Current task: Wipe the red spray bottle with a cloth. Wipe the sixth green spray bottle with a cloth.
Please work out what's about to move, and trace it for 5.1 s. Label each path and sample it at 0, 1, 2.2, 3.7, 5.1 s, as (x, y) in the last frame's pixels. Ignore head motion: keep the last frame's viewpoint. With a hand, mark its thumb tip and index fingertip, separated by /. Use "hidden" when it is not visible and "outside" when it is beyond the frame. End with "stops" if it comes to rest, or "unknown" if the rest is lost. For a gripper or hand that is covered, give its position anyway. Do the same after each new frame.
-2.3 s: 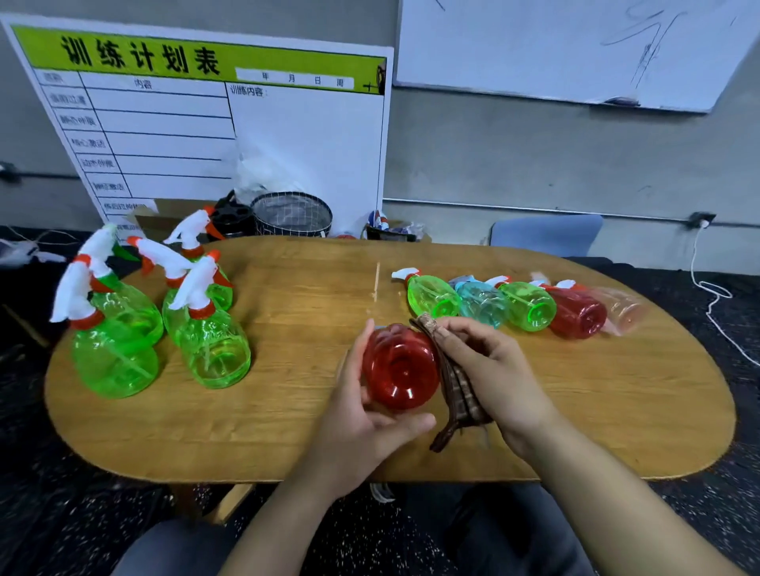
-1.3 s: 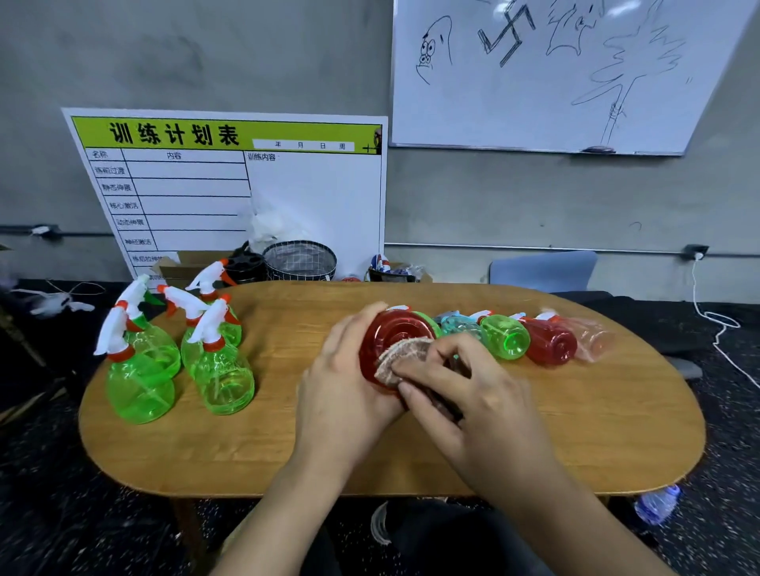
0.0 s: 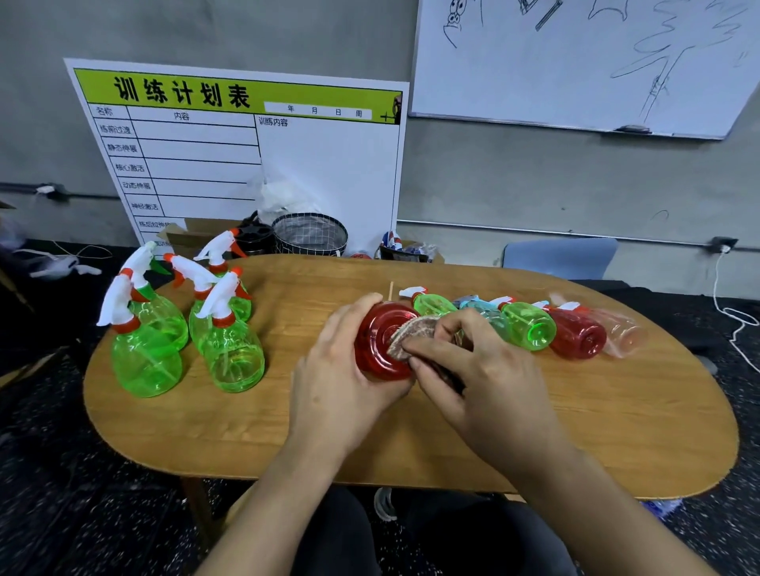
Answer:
red spray bottle with grey and pink head: (382, 338) (306, 377) (307, 329) stops
brown checked cloth: (422, 340) (352, 412) (382, 378) (485, 370) (409, 346)
green spray bottle with white and orange head: (433, 306) (433, 306) (433, 306) (430, 316) (383, 377)
left hand: (418, 376)/(383, 296) (329, 412)/(275, 342) (330, 354)/(271, 301) (447, 340)/(435, 301) (366, 378)/(366, 347)
right hand: (419, 360)/(408, 342) (340, 373)/(334, 368) (375, 340)/(371, 337) (484, 341)/(480, 336) (396, 332)/(389, 315)

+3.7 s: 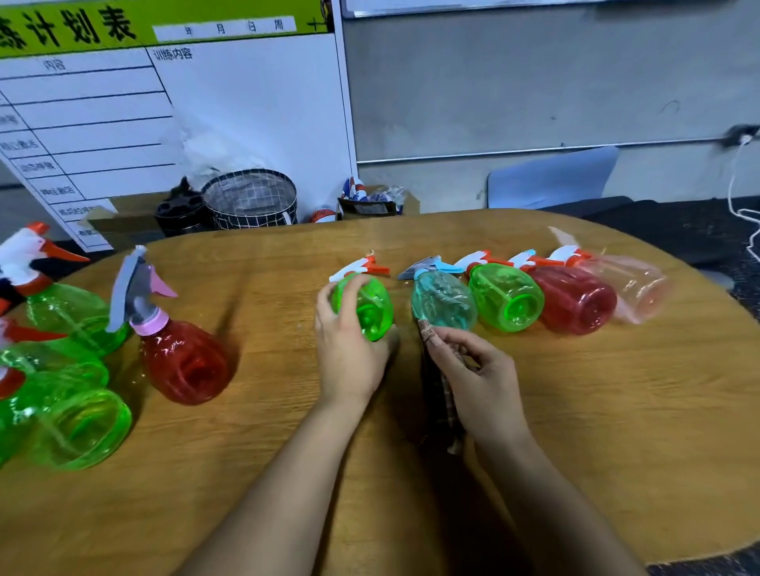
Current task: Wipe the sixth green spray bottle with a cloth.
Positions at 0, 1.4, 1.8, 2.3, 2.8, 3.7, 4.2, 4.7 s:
brown checked cloth: (439, 386) (300, 387) (228, 479) (244, 457) (286, 421) (319, 421) (289, 413) (274, 429)
green spray bottle with white and orange head: (365, 304) (268, 438) (252, 420) (249, 427) (251, 455) (238, 461) (267, 449) (263, 450)
left hand: (393, 333)/(368, 282) (234, 451)/(243, 390) (175, 448)/(249, 394) (165, 457)/(254, 392) (169, 457)/(255, 397) (180, 480)/(242, 397) (235, 450)/(253, 392) (204, 451)/(256, 396)
right hand: (435, 341)/(429, 333) (275, 368)/(265, 337) (223, 516)/(209, 487) (235, 495)/(222, 460) (254, 404)/(251, 371) (303, 392)/(286, 375) (266, 393)/(251, 367) (260, 433)/(248, 401)

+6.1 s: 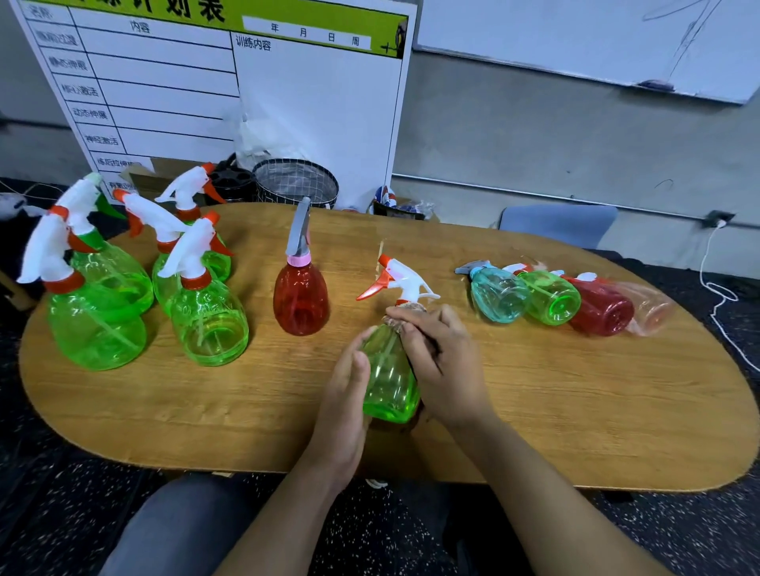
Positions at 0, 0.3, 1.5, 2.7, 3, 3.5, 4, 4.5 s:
brown checked cloth: (420, 336) (419, 359) (415, 336) (432, 383) (428, 381) (428, 343) (376, 379) (393, 360)
green spray bottle with white and orange head: (389, 371) (386, 363) (386, 366) (387, 358) (393, 358) (397, 361) (380, 343) (384, 342)
left hand: (378, 346)/(377, 330) (397, 360)/(381, 328) (362, 349)/(375, 326) (376, 346)/(371, 322) (396, 355)/(371, 319) (370, 358)/(378, 324) (350, 351)/(362, 321) (358, 356)/(370, 325)
right hand: (408, 321)/(391, 306) (417, 358)/(403, 333) (394, 321)/(383, 309) (439, 354)/(430, 335) (441, 359)/(426, 343) (437, 323)/(427, 300) (374, 406)/(359, 382) (388, 382)/(376, 354)

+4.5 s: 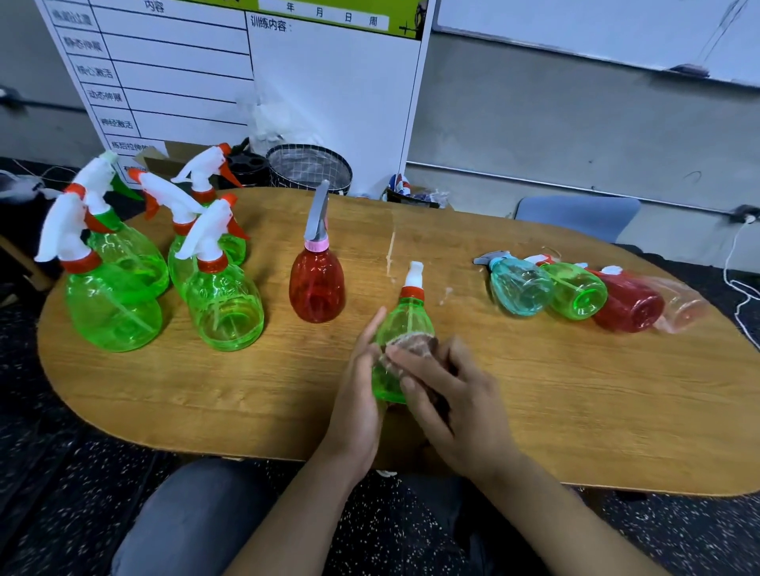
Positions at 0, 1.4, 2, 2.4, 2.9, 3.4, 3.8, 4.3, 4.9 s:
brown checked cloth: (414, 352) (450, 392) (437, 357) (401, 369) (429, 321) (444, 330) (401, 371) (444, 391) (452, 381)
green spray bottle with white and orange head: (404, 333) (415, 350) (408, 356) (403, 334) (407, 360) (414, 360) (404, 336) (409, 347) (412, 348)
left hand: (377, 346)/(389, 314) (424, 352)/(398, 310) (386, 338)/(395, 310) (371, 332)/(385, 307) (386, 334)/(393, 308) (389, 334)/(398, 309) (374, 332)/(389, 310) (428, 348)/(390, 308) (390, 337)/(394, 309)
right hand: (410, 374)/(397, 345) (461, 365)/(449, 339) (443, 334)/(437, 303) (394, 399)/(384, 369) (425, 326)/(411, 305) (436, 312)/(421, 294) (396, 400)/(382, 373) (461, 361)/(445, 340) (468, 349)/(453, 332)

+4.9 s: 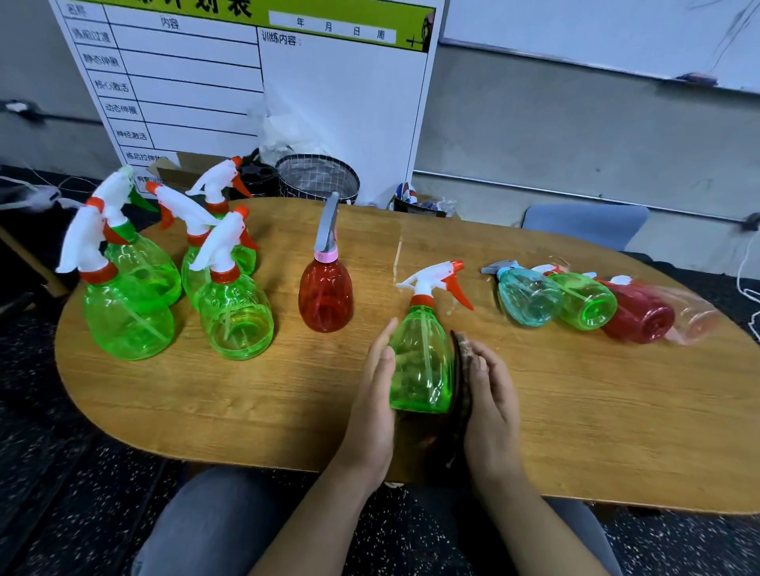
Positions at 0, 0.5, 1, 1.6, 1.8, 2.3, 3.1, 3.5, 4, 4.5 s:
brown checked cloth: (460, 392) (427, 354) (442, 341) (447, 339) (424, 357) (461, 391) (457, 347) (410, 402) (429, 356) (438, 338)
green spray bottle with white and orange head: (420, 359) (408, 354) (414, 368) (414, 367) (406, 352) (410, 355) (421, 370) (409, 355) (409, 361) (408, 380)
left hand: (398, 347)/(402, 319) (391, 347)/(396, 319) (394, 350)/(404, 326) (387, 344)/(403, 324) (373, 345)/(400, 328) (430, 363)/(395, 320) (399, 362)/(411, 328) (383, 348)/(402, 320) (384, 351)/(407, 331) (381, 352)/(409, 335)
right hand: (476, 360)/(461, 343) (424, 376)/(413, 347) (428, 331)/(417, 309) (433, 325)/(421, 304) (417, 383)/(404, 351) (471, 355)/(467, 337) (451, 328)/(436, 308) (409, 436)/(389, 408) (421, 385)/(407, 354) (429, 348)/(418, 320)

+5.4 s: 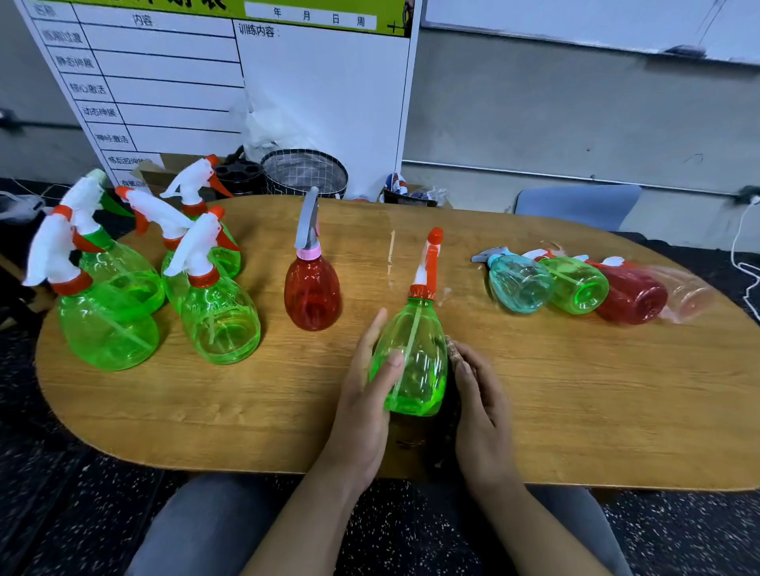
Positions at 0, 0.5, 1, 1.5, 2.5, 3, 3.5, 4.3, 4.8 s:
brown checked cloth: (449, 398) (442, 325) (422, 315) (391, 387) (449, 362) (481, 329) (463, 305) (412, 315) (455, 267)
green spray bottle with white and orange head: (412, 356) (410, 360) (403, 366) (389, 343) (409, 349) (413, 366) (423, 371) (424, 380) (430, 371)
left hand: (416, 350)/(391, 308) (384, 344)/(392, 313) (382, 345)/(395, 315) (369, 329)/(376, 309) (381, 341)/(383, 305) (442, 397)/(398, 327) (451, 406)/(412, 331) (455, 410)/(414, 334) (461, 411)/(423, 331)
right hand: (462, 365)/(448, 343) (425, 313)/(413, 293) (414, 336)/(400, 307) (391, 422)/(376, 394) (455, 333)/(445, 303) (462, 339)/(474, 303) (452, 308)/(453, 282) (411, 323)/(403, 300) (446, 268)/(447, 244)

